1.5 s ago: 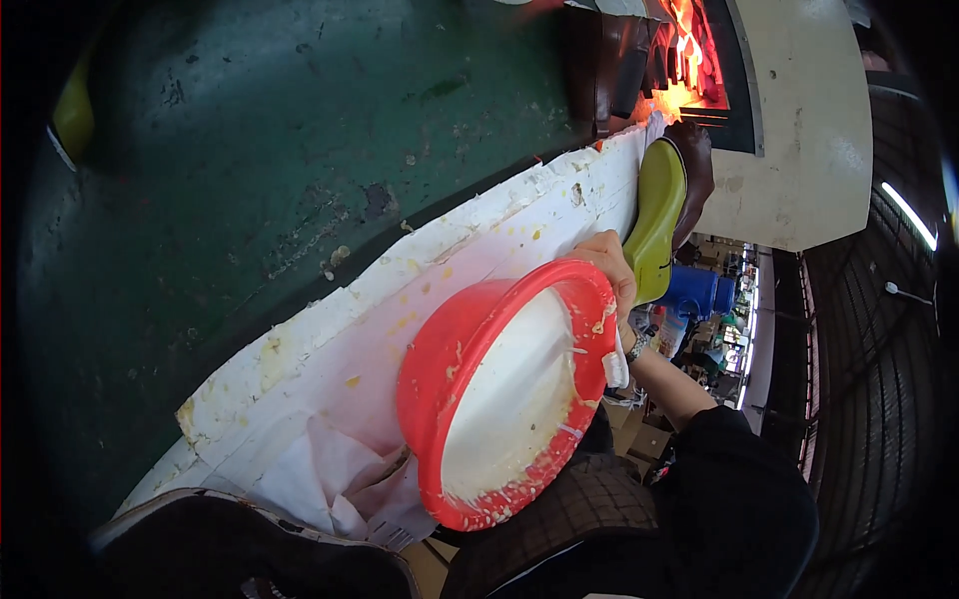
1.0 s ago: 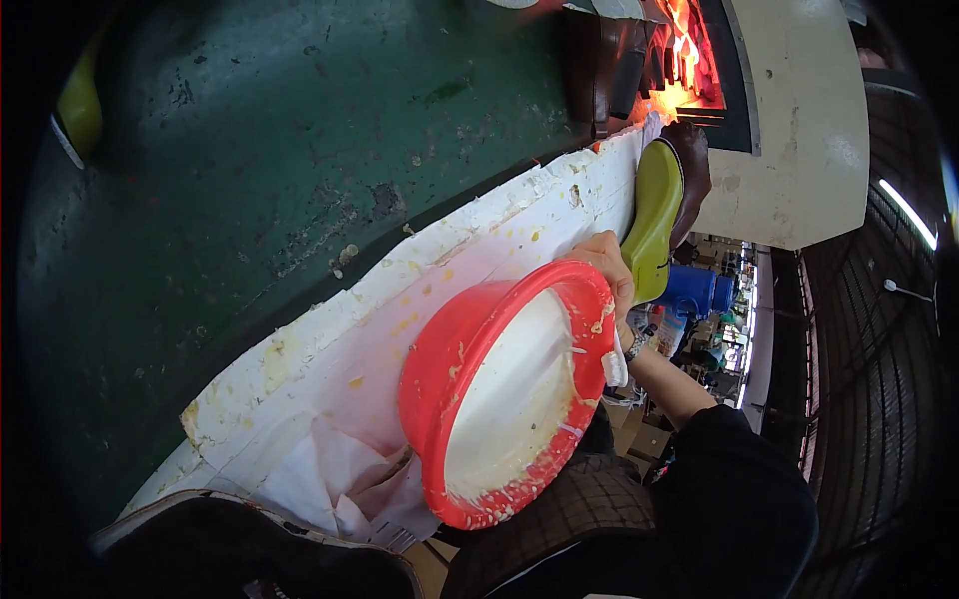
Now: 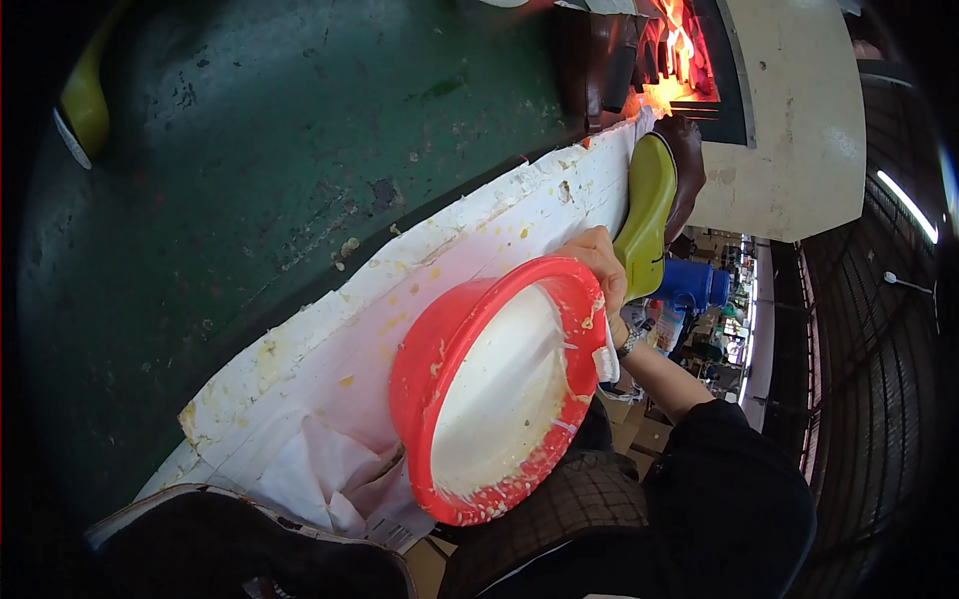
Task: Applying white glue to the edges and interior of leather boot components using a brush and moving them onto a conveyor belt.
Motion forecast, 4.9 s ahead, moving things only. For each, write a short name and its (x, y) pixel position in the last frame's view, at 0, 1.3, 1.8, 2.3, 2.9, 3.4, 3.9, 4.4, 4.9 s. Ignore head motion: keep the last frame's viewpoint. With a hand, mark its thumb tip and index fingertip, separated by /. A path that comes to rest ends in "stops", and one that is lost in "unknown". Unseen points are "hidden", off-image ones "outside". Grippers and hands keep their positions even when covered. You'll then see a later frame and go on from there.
white glue brush: (605, 352) (664, 393) (704, 423) (682, 493) (533, 327) (697, 478) (663, 482) (656, 542) (655, 438)
brown leather boot upper: hidden (610, 586) outside outside outside (490, 586) (505, 549) (600, 526) (542, 578)
right hand: (615, 278)/(551, 261) (670, 382)/(678, 371) (705, 405)/(729, 398) (687, 464)/(712, 468) (553, 311)/(557, 299) (710, 447)/(729, 432) (690, 431)/(702, 433) (690, 496)/(699, 506) (668, 411)/(684, 411)

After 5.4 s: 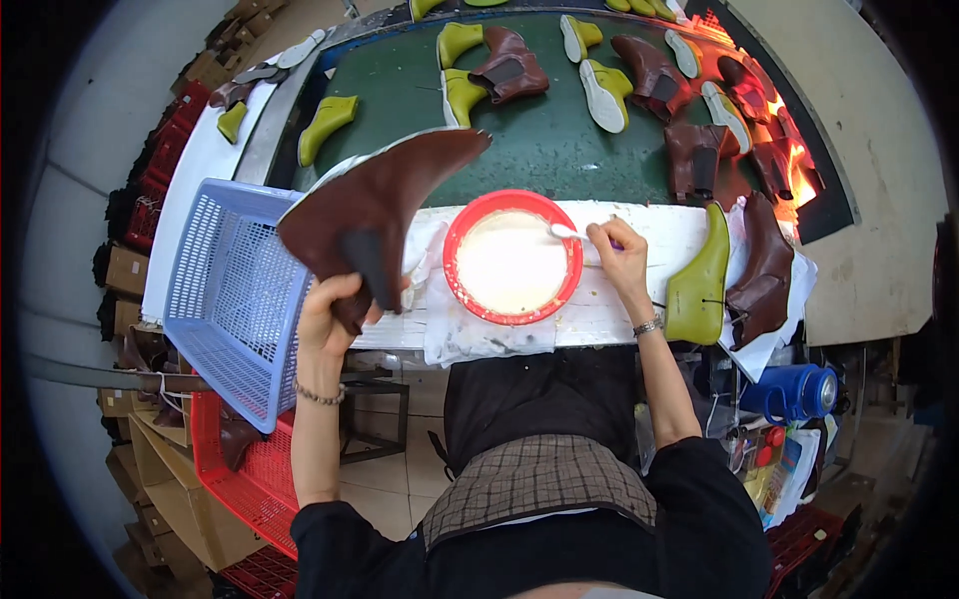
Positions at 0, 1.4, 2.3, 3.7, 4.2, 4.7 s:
brown leather boot upper: (367, 217) (538, 139) stops
left hand: (352, 279)/(370, 250) (373, 293)/(373, 293) (362, 307)/(348, 304) (377, 296)/(372, 291) (374, 296)/(375, 287) (379, 297)/(382, 288)
right hand: (591, 230)/(591, 236) (604, 228)/(595, 245) (606, 232)/(594, 250) (551, 322)/(607, 279) (594, 345)/(611, 279) (583, 328)/(618, 287)

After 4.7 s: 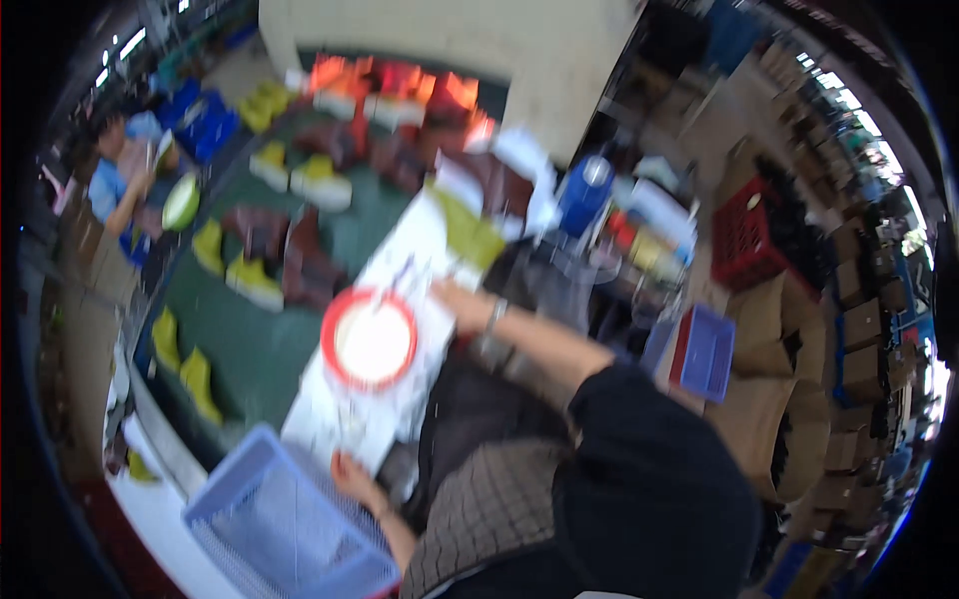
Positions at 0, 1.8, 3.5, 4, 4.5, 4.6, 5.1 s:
blue plastic basket: (285, 524) (285, 524) (278, 505) outside hidden hidden hidden
left hand: (343, 454)/(338, 449) (359, 439)/(358, 439) (459, 498)/(433, 504) (607, 580)/(596, 592) outside outside outside
right hand: (444, 328)/(430, 288) (453, 269)/(432, 283) (225, 438)/(219, 436) outside/(233, 596) unknown

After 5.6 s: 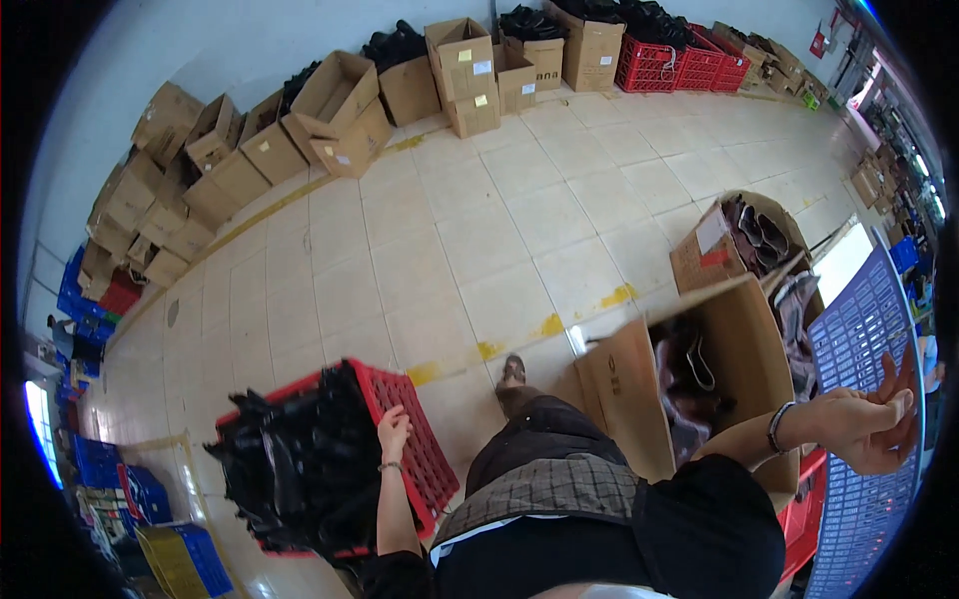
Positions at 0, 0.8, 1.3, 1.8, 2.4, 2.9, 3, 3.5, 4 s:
blue plastic basket: (866, 419) (618, 126) (578, 114) (546, 91) stops
brown leather boot upper: hidden hidden hidden (471, 39) (455, 23) (475, 22) (478, 21) (506, 10) (489, 16)
brown leather boot upper: hidden hidden hidden hidden hidden hidden hidden (465, 29) (464, 51)
left hand: (408, 417)/(404, 408) (432, 219)/(433, 221) (465, 76)/(466, 75) (457, 48)/(453, 47) (445, 20)/(447, 24) (444, 69)/(431, 67) (444, 62)/(434, 64) (482, 30)/(481, 31) (465, 47)/(458, 49)
right hand: (909, 393)/(911, 398) (672, 84)/(661, 85) (591, 71)/(594, 73) (555, 72)/(555, 75) (463, 27)/(461, 24) (483, 24)/(483, 29) (489, 23)/(489, 28) (518, 17)/(519, 24) (519, 31)/(519, 31)

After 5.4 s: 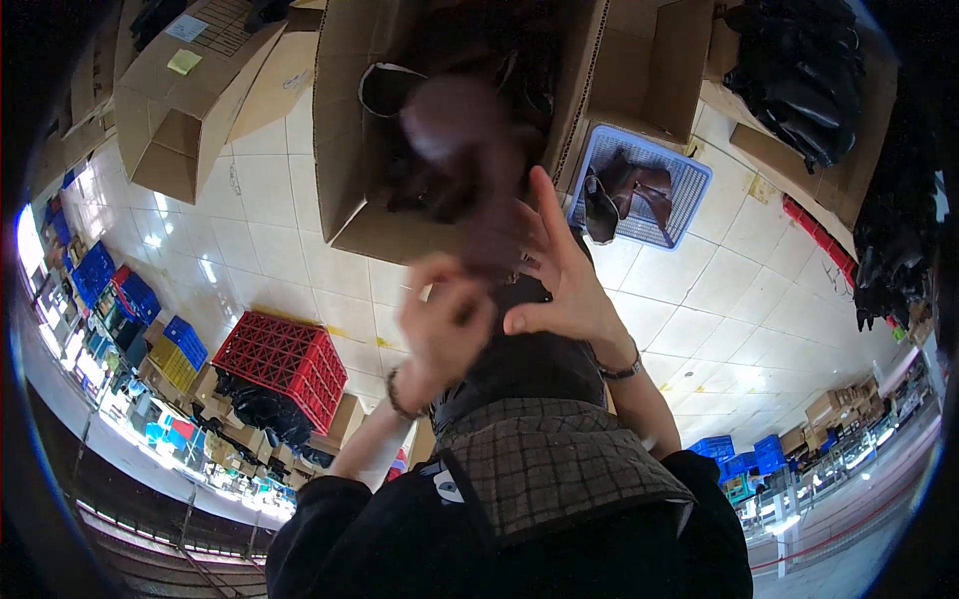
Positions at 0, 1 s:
brown leather boot upper: (472, 165) (651, 189)
left hand: (479, 288)/(473, 280) (432, 153)/(439, 136)
right hand: (502, 300)/(550, 180) (579, 256)/(596, 214)

